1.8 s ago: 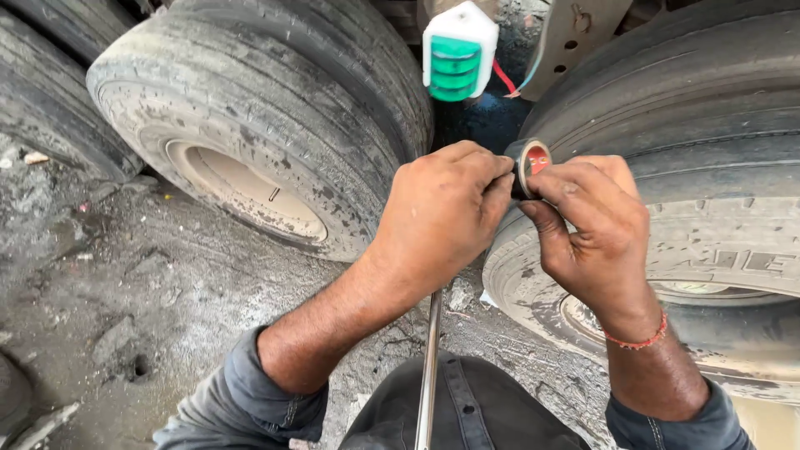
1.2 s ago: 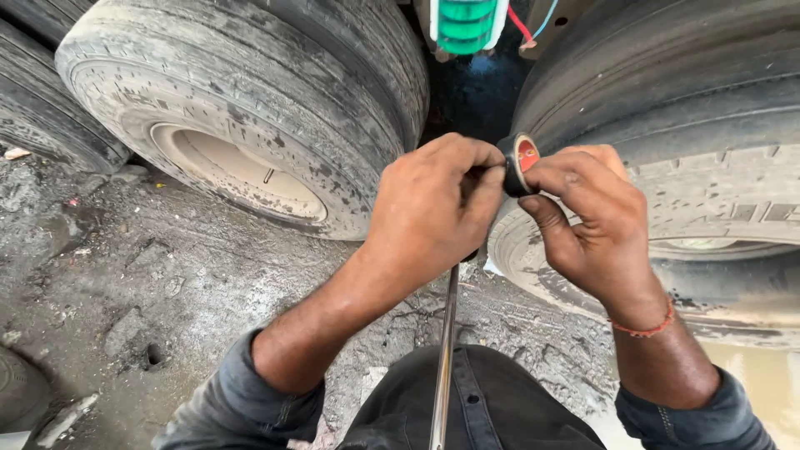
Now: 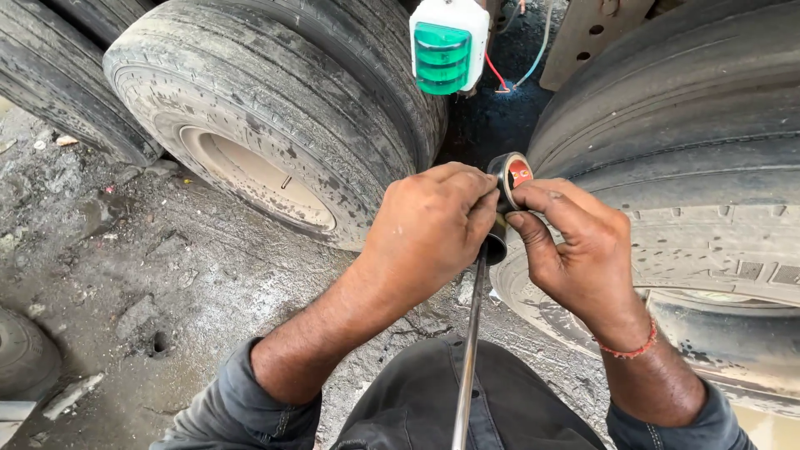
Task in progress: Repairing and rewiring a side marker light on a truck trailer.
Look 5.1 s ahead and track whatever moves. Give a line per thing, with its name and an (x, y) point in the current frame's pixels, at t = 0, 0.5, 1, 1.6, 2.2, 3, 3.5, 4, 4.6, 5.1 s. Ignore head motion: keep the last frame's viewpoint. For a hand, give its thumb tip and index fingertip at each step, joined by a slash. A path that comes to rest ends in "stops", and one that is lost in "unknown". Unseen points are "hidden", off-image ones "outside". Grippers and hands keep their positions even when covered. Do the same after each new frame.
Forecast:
black electrical tape roll: (510, 181) (505, 182) (501, 181) (507, 181) (594, 73) outside outside (565, 29) (532, 1) (549, 16)
thin grey spliced wire: (515, 1) (515, 1) (515, 1) (515, 1) (515, 1) outside outside outside outside outside
left hand: (498, 198)/(492, 182) (481, 190)/(484, 177) (485, 198)/(467, 193) (493, 177)/(484, 160) (505, 62)/(507, 37) (533, 14)/outside (511, 9)/(498, 8) (495, 2)/outside (506, 8)/outside outside
right hand: (510, 210)/(512, 194) (508, 210)/(512, 195) (498, 214)/(505, 196) (512, 210)/(519, 195) (618, 104)/(605, 106) (574, 8)/outside outside (574, 60)/(570, 47) (544, 23)/outside (582, 27)/(570, 21)

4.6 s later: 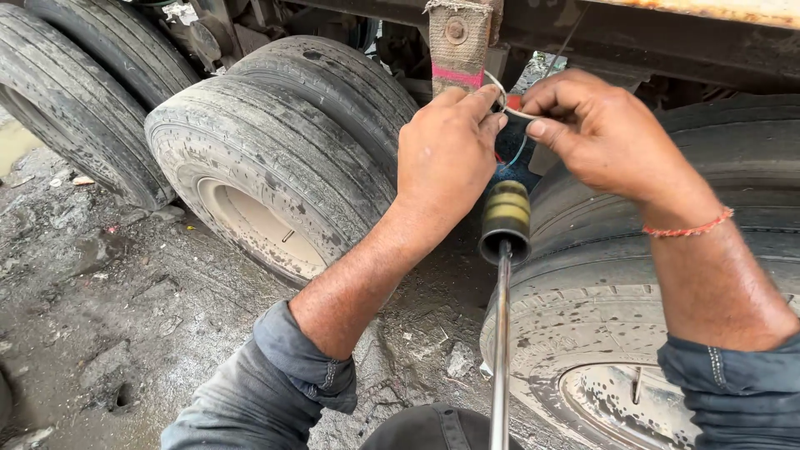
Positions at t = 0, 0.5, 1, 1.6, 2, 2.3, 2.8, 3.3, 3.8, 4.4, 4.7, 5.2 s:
black electrical tape roll: (522, 114) (535, 125) (537, 113) (515, 92) (498, 70) (493, 78) (498, 82) (502, 86) (506, 87) (527, 102) (529, 99) (527, 134)
thin grey spliced wire: (502, 93) (507, 94) (508, 91) hidden hidden hidden (495, 71) hidden hidden (511, 88) (510, 89) (508, 97)
left hand: (503, 117)/(496, 92) (505, 111)/(499, 110) (505, 111)/(497, 94) (515, 147)/(508, 104) (508, 138)/(500, 106) (500, 106)/(429, 37) (503, 100)/(464, 68) (495, 95)/(479, 80) (491, 81)/(444, 34) (506, 108)/(498, 101) stops
right hand: (531, 129)/(529, 113) (559, 135)/(551, 130) (570, 122)/(550, 116) (528, 100)/(519, 79) (492, 93)/(482, 50) (496, 94)/(484, 58) (506, 79)/(499, 75) (528, 74)/(505, 86) (525, 110)/(512, 89) (524, 121)/(523, 103) (524, 124)/(528, 106) (526, 160)/(539, 136)

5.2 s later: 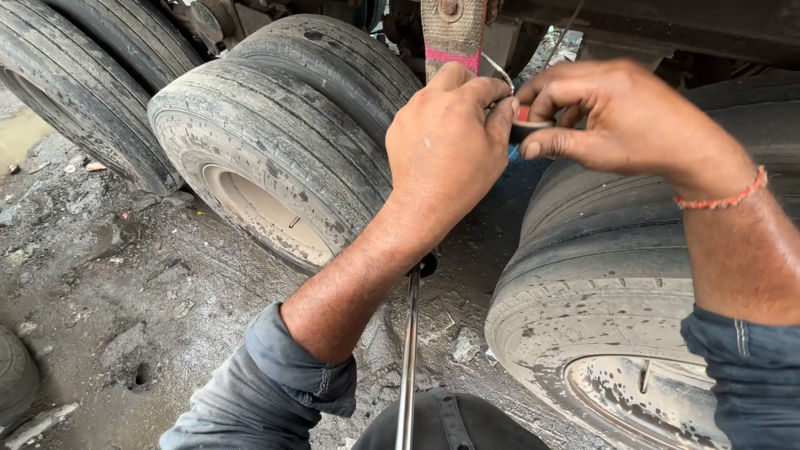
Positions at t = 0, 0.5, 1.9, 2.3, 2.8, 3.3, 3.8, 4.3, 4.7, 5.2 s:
black electrical tape roll: (530, 122) (581, 92) (518, 97) (529, 98) (516, 99) (530, 91) (539, 120) (528, 100) (528, 69) (496, 55)
thin grey spliced wire: (509, 82) (506, 66) (502, 80) (504, 78) (502, 81) (503, 77) (505, 76) (504, 64) hidden hidden
left hand: (508, 101)/(497, 92) (526, 98)/(499, 93) (493, 102)/(488, 78) (502, 95)/(497, 89) (498, 102)/(490, 76) (502, 95)/(496, 90) (499, 96)/(500, 87) (492, 128)/(490, 72) (539, 151)/(487, 41) (551, 148)/(500, 33)
right hand: (528, 151)/(544, 124) (591, 112)/(590, 107) (513, 109)/(518, 96) (523, 121)/(523, 105) (510, 111)/(512, 97) (523, 120)/(528, 101) (568, 145)/(551, 127) (561, 125)/(547, 107) (535, 88)/(518, 45) (488, 66)/(484, 44)

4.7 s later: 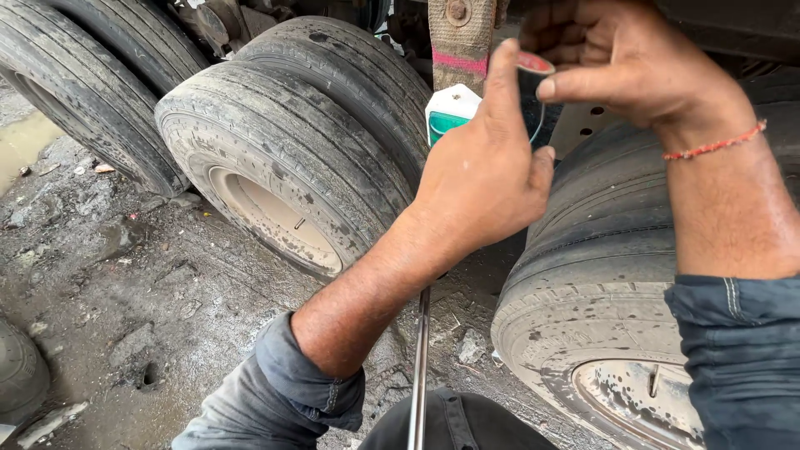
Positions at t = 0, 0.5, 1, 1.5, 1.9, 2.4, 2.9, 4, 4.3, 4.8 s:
black electrical tape roll: (532, 72) (500, 58) (528, 101) (531, 113) (543, 133) (547, 106) (529, 101) (546, 103) (530, 83) (527, 61)
left hand: (544, 156)/(491, 45) (556, 153)/(505, 37) (509, 139)/(500, 60) (516, 128)/(516, 75) (521, 119)/(524, 103) (504, 114)/(499, 77) (516, 134)/(484, 63) (510, 108)/(481, 65) (514, 107)/(481, 69) (526, 96)/(500, 85)
right hand: (540, 92)/(522, 48) (492, 69)/(488, 47) (530, 99)/(524, 106) (548, 109)/(541, 94) (581, 124)/(562, 100) (553, 123)/(553, 112) (533, 106)/(528, 80) (579, 108)/(563, 106) (567, 83)/(540, 85) (551, 43)/(551, 68)

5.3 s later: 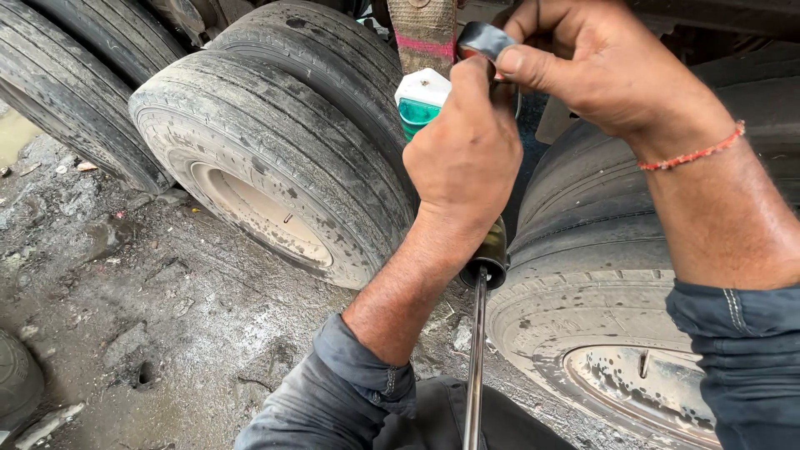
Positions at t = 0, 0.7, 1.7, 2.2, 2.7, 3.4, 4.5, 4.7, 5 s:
black electrical tape roll: (488, 48) hidden (509, 71) (515, 73) (487, 67) hidden (524, 63) (518, 67) (520, 51)
thin grey spliced wire: hidden hidden (481, 63) (476, 60) (474, 39) hidden (487, 65) (480, 58) (473, 44)
left hand: (509, 80)/(480, 69) (501, 80)/(467, 70) (494, 88)/(475, 71) (486, 90)/(479, 77) (507, 112)/(446, 53) (528, 100)/(450, 14) (491, 88)/(486, 79) (492, 93)/(482, 82) (488, 98)/(484, 87)
right hand: (502, 60)/(500, 57) (461, 30)/(461, 57) (507, 95)/(508, 71) (529, 75)/(515, 66) (505, 78)/(491, 62) (478, 42)/(473, 44) (530, 59)/(538, 54) (522, 55)/(522, 67) (554, 77)/(522, 61)

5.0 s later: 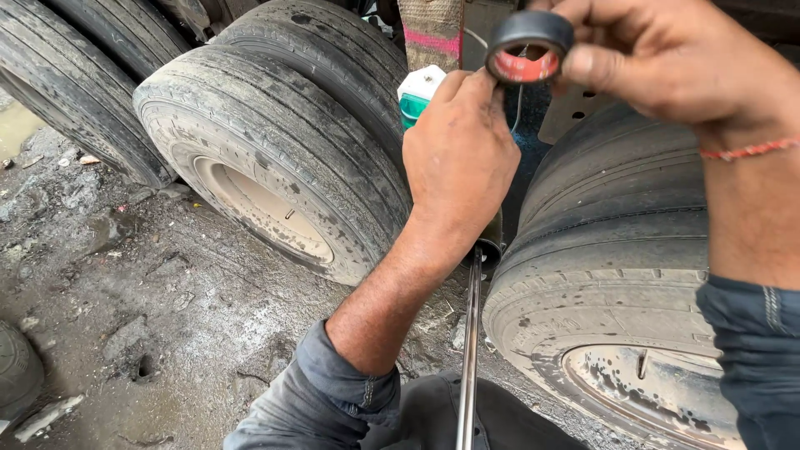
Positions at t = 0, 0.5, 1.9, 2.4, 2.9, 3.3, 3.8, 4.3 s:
black electrical tape roll: (529, 49) (525, 45) (527, 47) (528, 50) (524, 78) (510, 55) (474, 22) (525, 54)
thin grey spliced wire: (482, 41) (492, 26) (493, 40) (487, 54) (480, 43) (482, 22) (486, 33) (491, 44)
left hand: (496, 96)/(492, 84) (522, 108)/(491, 68) (500, 84)/(484, 53) (497, 81)/(485, 81) (490, 98)/(486, 64) (510, 116)/(485, 92) (525, 133)/(488, 74) (507, 84)/(489, 62)
right hand: (563, 74)/(531, 58) (564, 44)/(535, 53) (527, 68)/(518, 46) (518, 66)/(535, 43) (557, 102)/(536, 94) (527, 81)/(517, 60) (449, 67)/(461, 18) (526, 70)/(531, 47)

